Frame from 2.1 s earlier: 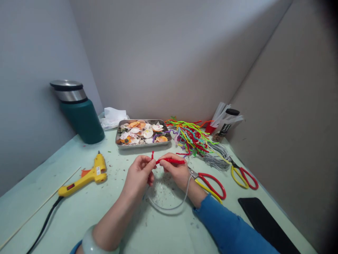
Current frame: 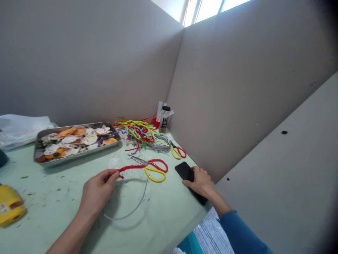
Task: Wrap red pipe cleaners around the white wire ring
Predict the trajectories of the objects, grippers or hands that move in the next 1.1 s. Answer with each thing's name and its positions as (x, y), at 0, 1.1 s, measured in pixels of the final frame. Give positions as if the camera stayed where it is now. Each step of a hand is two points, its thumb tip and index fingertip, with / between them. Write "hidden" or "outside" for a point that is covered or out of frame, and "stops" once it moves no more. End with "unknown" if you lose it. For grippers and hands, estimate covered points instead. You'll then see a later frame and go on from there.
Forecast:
right hand: (185, 181)/(191, 170) (199, 182)/(191, 170)

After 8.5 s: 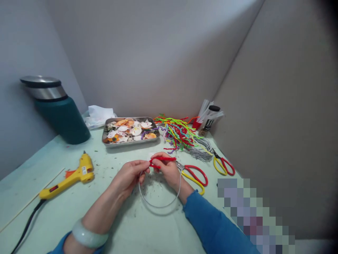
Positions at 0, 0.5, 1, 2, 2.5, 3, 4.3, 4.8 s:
left hand: (152, 163)/(150, 168) (152, 163)/(151, 168) (154, 166)/(150, 171) (152, 166)/(150, 174) (155, 168)/(149, 174) (154, 164)/(150, 171) (151, 159)/(149, 170) (150, 162)/(149, 167)

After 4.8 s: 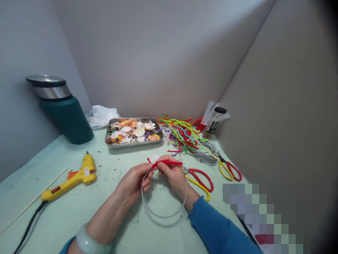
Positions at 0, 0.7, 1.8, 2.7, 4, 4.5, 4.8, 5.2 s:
left hand: (154, 165)/(153, 170) (154, 165)/(151, 172) (155, 165)/(157, 162) (157, 167)/(153, 174) (157, 164)/(155, 169) (155, 164)/(152, 172) (153, 164)/(154, 171) (153, 162)/(154, 170)

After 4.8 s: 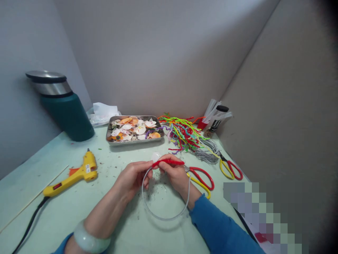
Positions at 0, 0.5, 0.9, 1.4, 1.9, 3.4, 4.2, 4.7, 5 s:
left hand: (154, 162)/(155, 168) (154, 160)/(154, 168) (154, 162)/(155, 157) (154, 163)/(156, 162) (155, 163)/(155, 167) (155, 164)/(156, 165) (156, 162)/(156, 168) stops

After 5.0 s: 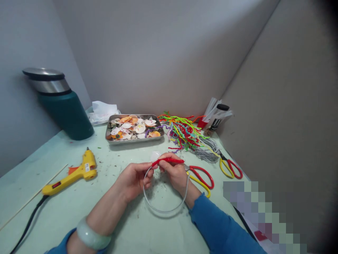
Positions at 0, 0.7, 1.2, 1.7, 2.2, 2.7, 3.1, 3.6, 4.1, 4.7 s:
white wire ring: (166, 186) (168, 181) (166, 183) (166, 183) (165, 183) (166, 183) (166, 183) (139, 162) (134, 160) (134, 160)
red pipe cleaner: (168, 160) (170, 157) (169, 158) (168, 158) (168, 158) (169, 158) (169, 158) (157, 149) (154, 147) (154, 148)
left hand: (153, 165)/(155, 167) (155, 162)/(155, 157) (152, 161)/(153, 161) (155, 162)/(154, 163) (157, 162)/(155, 165) (157, 161)/(156, 161) (156, 161)/(154, 162) (157, 164)/(158, 167) (156, 165)/(158, 169) (157, 166)/(159, 171)
right hand: (160, 162)/(160, 161) (162, 157)/(162, 156) (161, 158)/(161, 157) (161, 159)/(160, 158) (160, 159)/(161, 157) (161, 158)/(161, 157) (161, 158)/(161, 157) (159, 160)/(156, 161) (158, 163)/(154, 166) (157, 163)/(156, 167)

